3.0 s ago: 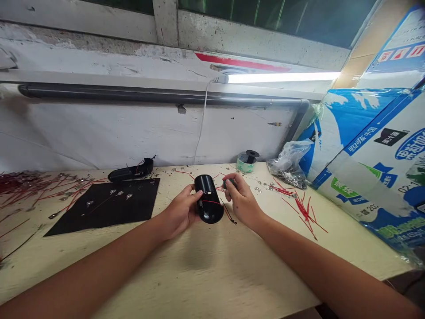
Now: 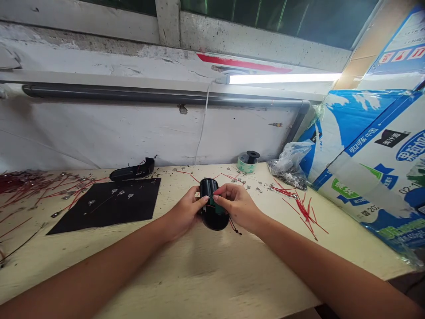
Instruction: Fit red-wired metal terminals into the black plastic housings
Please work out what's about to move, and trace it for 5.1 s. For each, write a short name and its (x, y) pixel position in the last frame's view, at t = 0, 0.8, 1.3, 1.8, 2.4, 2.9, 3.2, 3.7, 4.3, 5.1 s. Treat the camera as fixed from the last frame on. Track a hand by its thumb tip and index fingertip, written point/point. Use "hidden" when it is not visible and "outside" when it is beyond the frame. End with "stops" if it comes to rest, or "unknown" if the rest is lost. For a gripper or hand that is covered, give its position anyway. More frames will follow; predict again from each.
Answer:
black plastic housing: (213, 207) (213, 208) (211, 200) (201, 190) (197, 188) (198, 188) (198, 190) (200, 195) stops
small green tool: (218, 205) (219, 206) (222, 198) hidden hidden hidden (226, 212) (230, 202) (233, 197) (236, 194)
left hand: (213, 195)/(211, 191) (212, 195)/(210, 191) (208, 192)/(206, 187) (196, 186)/(192, 181) (195, 184)/(187, 181) (193, 186)/(189, 184) (195, 186)/(194, 180) (199, 187)/(199, 183) (200, 190)/(202, 184) (201, 189)/(202, 184)
right hand: (211, 197)/(215, 197) (211, 197)/(216, 197) (216, 189)/(217, 186) (226, 188)/(225, 195) (215, 208)/(217, 215) (211, 224)/(215, 232) (222, 220)/(224, 224) (225, 207)/(229, 211) (227, 201)/(230, 206) (230, 197)/(233, 202)

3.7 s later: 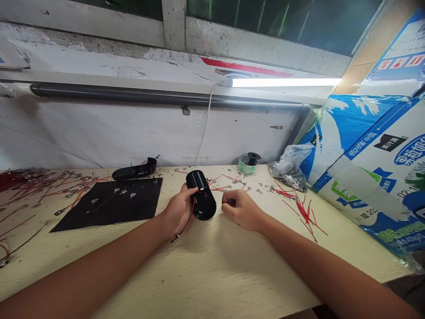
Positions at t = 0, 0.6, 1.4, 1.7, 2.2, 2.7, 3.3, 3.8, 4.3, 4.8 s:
black plastic housing: (201, 195) (202, 195) (202, 195) (202, 195) (203, 195) (203, 196) (211, 206) (212, 210) stops
small green tool: (231, 203) (234, 198) (237, 195) (237, 192) hidden hidden hidden hidden hidden hidden
left hand: (200, 187)/(201, 183) (202, 190)/(204, 184) (202, 190)/(204, 184) (203, 189)/(204, 184) (202, 190)/(204, 184) (201, 186)/(204, 184) (211, 192)/(209, 191) (212, 198)/(207, 179) (212, 201)/(205, 180) (209, 196)/(205, 180)
right hand: (226, 207)/(230, 212) (228, 201)/(231, 207) (231, 197)/(235, 203) (231, 195)/(230, 195) (232, 196)/(230, 194) (230, 195)/(229, 195) (232, 195)/(232, 197) (232, 196)/(233, 197) (233, 196)/(231, 196) (231, 192)/(229, 193)

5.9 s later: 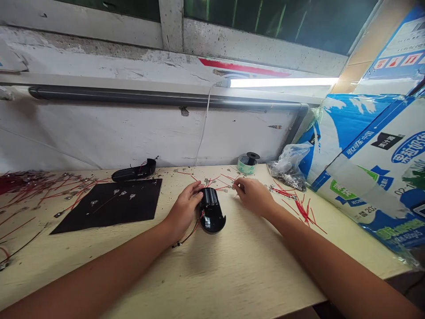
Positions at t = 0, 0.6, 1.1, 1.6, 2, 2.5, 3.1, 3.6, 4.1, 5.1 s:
black plastic housing: (211, 211) (212, 213) (213, 215) (213, 215) (214, 217) (215, 218) (215, 220) stops
red-wired metal terminal: (228, 184) (212, 192) (211, 193) (212, 193) (212, 194) (212, 196) (213, 195) (212, 193) stops
left hand: (202, 192)/(202, 182) (209, 190)/(210, 199) (214, 197)/(213, 200) (213, 196)/(213, 199) (214, 196)/(211, 199) (215, 198)/(212, 200) (216, 198)/(213, 203) (213, 197)/(210, 193) (216, 200)/(215, 202) (212, 192)/(210, 199)
right hand: (235, 185)/(235, 190) (221, 196)/(216, 196) (217, 196)/(214, 194) (217, 195)/(216, 198) (215, 198)/(217, 203) (212, 206)/(215, 213) (213, 203)/(217, 211) (218, 195)/(220, 201) (216, 196)/(218, 202) (224, 182)/(226, 186)

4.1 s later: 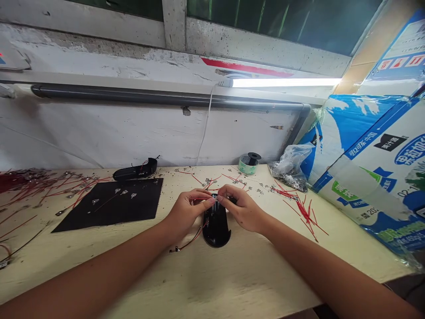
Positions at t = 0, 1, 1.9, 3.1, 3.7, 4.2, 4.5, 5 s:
black plastic housing: (216, 222) (217, 222) (219, 227) (221, 230) stops
small green tool: (232, 199) (229, 194) (228, 193) (224, 198) stops
left hand: (217, 200)/(216, 202) (213, 192)/(211, 199) (213, 193)/(213, 204) (214, 199)/(214, 203) stops
right hand: (218, 196)/(219, 202) (226, 182)/(227, 186) (220, 190)/(224, 198) (216, 198)/(220, 206) stops

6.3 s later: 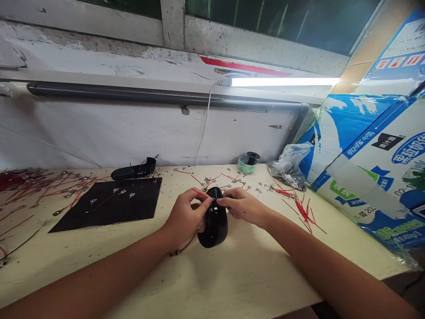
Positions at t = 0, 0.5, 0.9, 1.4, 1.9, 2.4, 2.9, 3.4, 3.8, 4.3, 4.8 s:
black plastic housing: (213, 218) (216, 215) (215, 214) (216, 215) (215, 214) (214, 216) (214, 209) (213, 206) (208, 203) (208, 206) (209, 207)
small green tool: hidden hidden hidden hidden hidden hidden hidden hidden (221, 188) (221, 205) (219, 208)
left hand: (214, 198)/(210, 203) (217, 204)/(216, 210) (215, 203)/(216, 208) (216, 204)/(217, 208) (216, 204)/(215, 209) (217, 206)/(215, 211) (211, 197)/(203, 183) (216, 196)/(216, 192) (211, 192)/(208, 189) stops
right hand: (216, 200)/(226, 206) (217, 197)/(222, 204) (217, 197)/(219, 202) (217, 197)/(221, 203) (217, 197)/(221, 204) (215, 199)/(221, 204) (217, 194)/(221, 198) (217, 189)/(222, 197) (220, 188)/(219, 189) (213, 194)/(214, 197) (211, 197)/(214, 199)

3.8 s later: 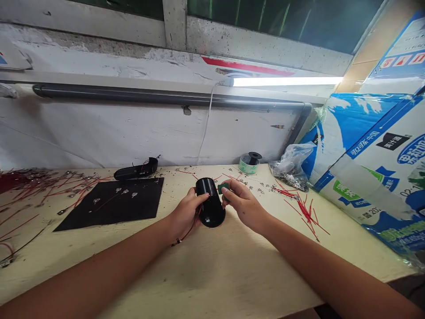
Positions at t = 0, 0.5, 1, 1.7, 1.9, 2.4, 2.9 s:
small green tool: (223, 188) (223, 205) (221, 208) (221, 208) (221, 208) (221, 208) (227, 199)
right hand: (222, 188)/(221, 189) (215, 194)/(215, 197) (212, 197)/(215, 199) (212, 198)/(216, 200) (212, 198)/(215, 200) (211, 197)/(216, 200) (225, 185)/(227, 191)

